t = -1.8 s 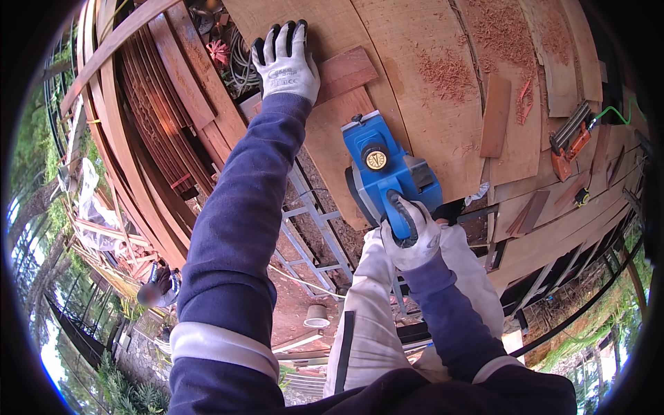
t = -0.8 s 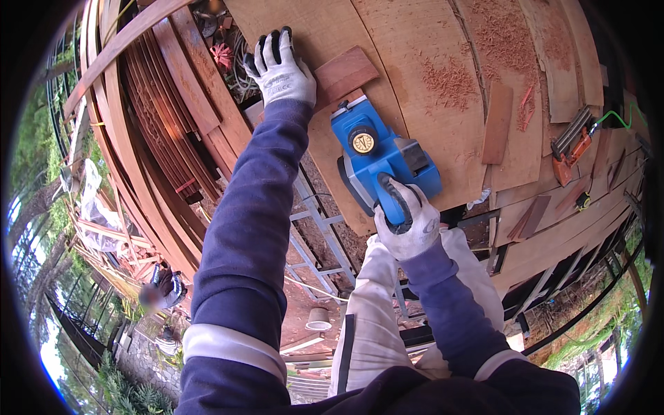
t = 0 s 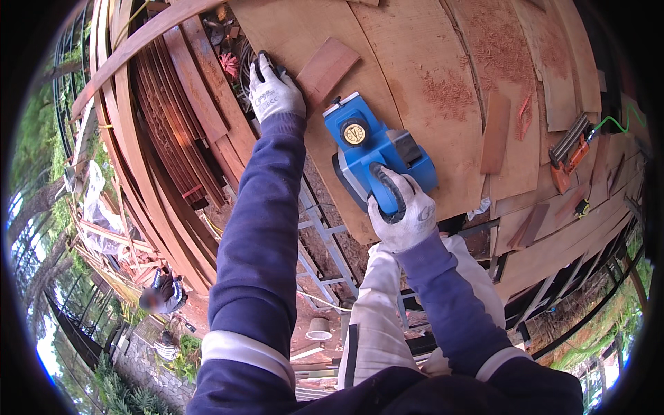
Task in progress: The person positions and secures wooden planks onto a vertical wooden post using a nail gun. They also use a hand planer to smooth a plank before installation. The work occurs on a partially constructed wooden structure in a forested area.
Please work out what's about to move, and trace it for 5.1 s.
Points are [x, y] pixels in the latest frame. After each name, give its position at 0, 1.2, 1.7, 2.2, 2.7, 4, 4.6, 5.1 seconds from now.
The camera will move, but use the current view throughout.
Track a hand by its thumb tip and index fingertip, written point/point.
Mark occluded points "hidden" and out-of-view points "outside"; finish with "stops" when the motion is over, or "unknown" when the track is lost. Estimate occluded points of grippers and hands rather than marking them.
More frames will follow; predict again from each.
blue electric hand planer: [377, 158] [504, 182] [479, 179] [460, 150] [458, 135] [475, 160] stops
short reddish wooden plank: [361, 120] [361, 120] [361, 120] [374, 167] [374, 230] [610, 349] hidden [585, 370]
short reddish wooden plank: [495, 133] [495, 133] [495, 133] [495, 133] [495, 133] [497, 127] [442, 342] [481, 352]
reddish wooden board: [322, 73] [312, 76] [286, 53] [286, 53] [286, 53] [286, 53] hidden hidden
left hand: [283, 71]/[259, 55] [281, 91]/[263, 91] [331, 99]/[279, 93] [360, 174]/[322, 141] [368, 234]/[331, 209] [571, 399]/[611, 336] [580, 374]/[572, 347] [601, 308]/[597, 304]
right hand: [376, 199]/[379, 166] [515, 203]/[531, 179] [483, 198]/[500, 171] [451, 156]/[466, 129] [444, 141]/[461, 115] [474, 144]/[504, 129] [440, 352]/[441, 350] [482, 354]/[482, 353]

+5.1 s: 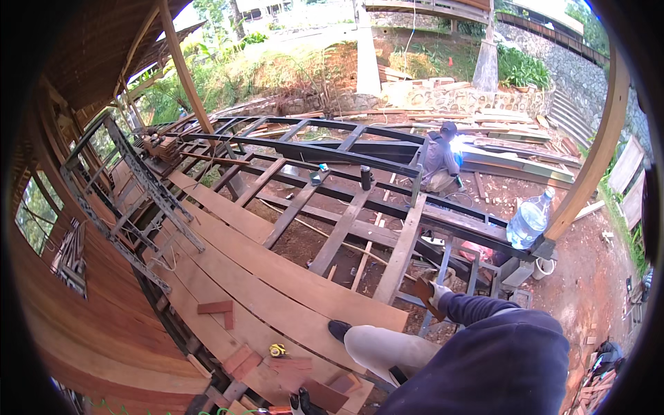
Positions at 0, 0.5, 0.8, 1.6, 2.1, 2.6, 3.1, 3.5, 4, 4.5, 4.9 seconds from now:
short reddish wooden plank: [322, 396] [232, 267] [175, 230] [116, 229] [96, 246] [56, 272] [47, 273] [51, 251] [47, 251] [51, 265] [50, 271]
short reddish wooden plank: [427, 297] [272, 195] [160, 167] [90, 185] [72, 192] [37, 197] [38, 187] [37, 189] [33, 194] [35, 203] [32, 210]
left hand: [291, 375]/[294, 371] [208, 243]/[223, 247] [148, 229]/[156, 224] [103, 220]/[106, 219] [84, 239]/[85, 236] [58, 246]/[48, 265] [42, 247]/[43, 264] [34, 237]/[38, 249] [32, 233]/[35, 248] [33, 250]/[39, 263] [37, 261]/[41, 275]
right hand: [428, 300]/[427, 289] [304, 216]/[295, 202] [197, 181]/[188, 172] [109, 205]/[103, 208] [93, 220]/[83, 225] [50, 216]/[46, 228] [63, 227]/[46, 228] [66, 220]/[53, 226] [67, 228]/[57, 233] [64, 231]/[52, 238] [57, 237]/[47, 236]

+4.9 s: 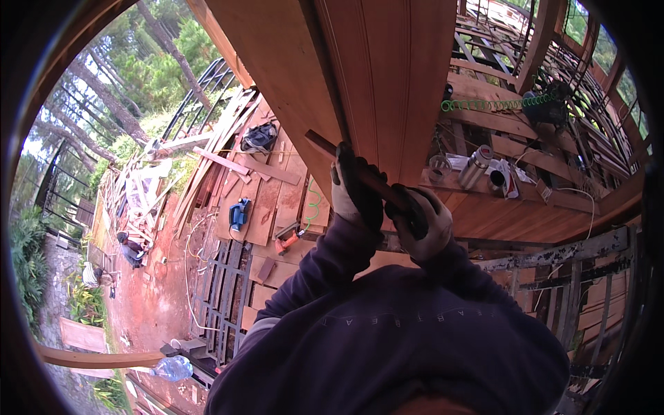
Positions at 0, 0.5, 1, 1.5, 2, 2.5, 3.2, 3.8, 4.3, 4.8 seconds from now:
short reddish wooden plank: [358, 171] [389, 157] [404, 120] [398, 175] [408, 143] hidden hidden hidden hidden hidden
short reddish wooden plank: [365, 176] [392, 161] [406, 122] [401, 177] [408, 145] hidden hidden hidden hidden hidden
left hand: [343, 153]/[350, 150] [370, 176]/[370, 165] [395, 165]/[369, 115] [387, 210]/[367, 149] [348, 135]/[334, 93] outside unknown
right hand: [392, 217]/[401, 189] [440, 174]/[436, 165] [429, 157]/[433, 135] [404, 169]/[386, 162] [463, 156]/[452, 148] unknown

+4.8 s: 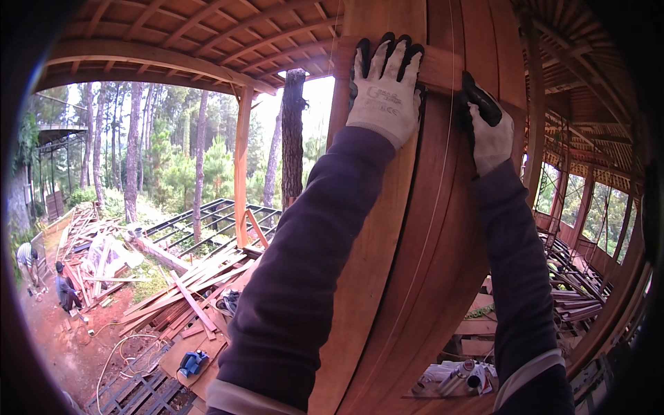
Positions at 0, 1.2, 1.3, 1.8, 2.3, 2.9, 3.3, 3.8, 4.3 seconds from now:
left hand: [416, 90]/[417, 51] [407, 88]/[420, 53] [408, 89]/[428, 61] [401, 89]/[426, 60] [399, 92]/[423, 59] stops
right hand: [470, 103]/[471, 89] [462, 105]/[461, 87] [461, 104]/[461, 85] [457, 107]/[460, 82] [435, 125]/[468, 81] [430, 153]/[455, 113] [453, 115]/[455, 95] [455, 108]/[445, 94] [458, 106]/[455, 86]

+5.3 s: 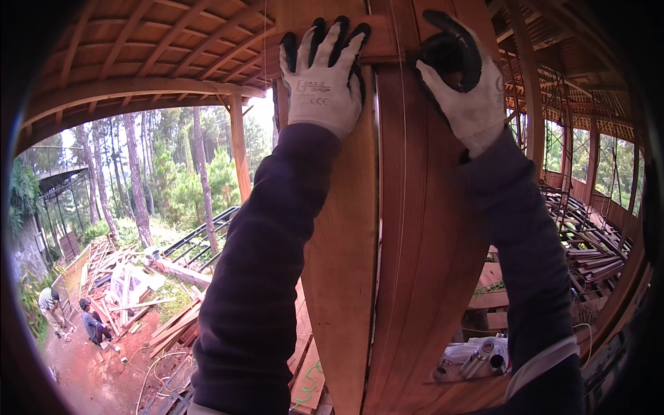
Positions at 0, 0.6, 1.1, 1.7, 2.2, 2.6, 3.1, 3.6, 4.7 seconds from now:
short reddish wooden plank: [342, 44] [345, 40] [345, 43] [358, 51] [344, 45] [342, 41] [335, 39] [334, 50] outside
short reddish wooden plank: [342, 44] [345, 40] hidden hidden [344, 45] [342, 41] [335, 39] [334, 50] outside
left hand: [349, 73]/[363, 32] [358, 69]/[367, 34] [357, 64]/[355, 30] [355, 62]/[354, 32] [346, 65]/[359, 30] [334, 68]/[347, 32] [317, 67]/[324, 29] [343, 72]/[348, 35] [333, 56]/[308, 34]
right hand: [416, 56]/[429, 18] [378, 49]/outside [379, 47]/[323, 7] [379, 55]/[330, 7] outside [440, 31]/outside [435, 35]/[443, 3] [383, 64]/[363, 1] [360, 57]/outside

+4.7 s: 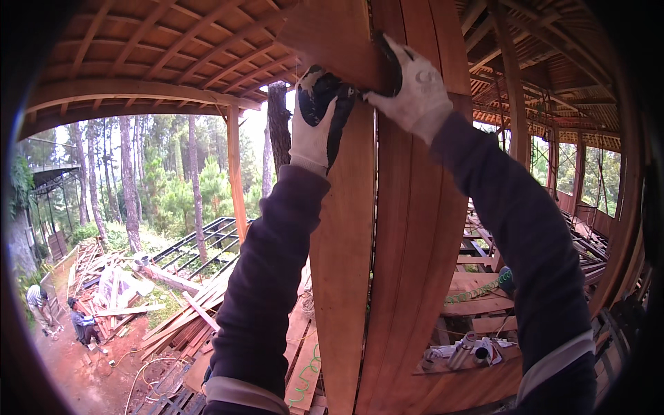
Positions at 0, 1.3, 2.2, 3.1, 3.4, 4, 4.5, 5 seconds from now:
short reddish wooden plank: [337, 47] [339, 81] [358, 77] [348, 78] [347, 79] [349, 77] [353, 81] [357, 94]
short reddish wooden plank: [337, 47] [339, 81] [358, 77] [348, 78] [347, 79] [349, 77] [353, 81] [357, 94]
left hand: [348, 94]/[331, 74] [340, 104]/[350, 67] [356, 99]/[368, 66] [361, 94]/[369, 61] [366, 97]/[371, 63] [364, 99]/[370, 62] [364, 97]/[373, 66] [355, 111]/[349, 71]
right hand: [366, 93]/[384, 38] [386, 131]/[406, 91] [409, 129]/[412, 100] [402, 101]/[404, 87] [401, 102]/[404, 88] [398, 103]/[401, 86] [396, 106]/[401, 84] [407, 112]/[408, 88]

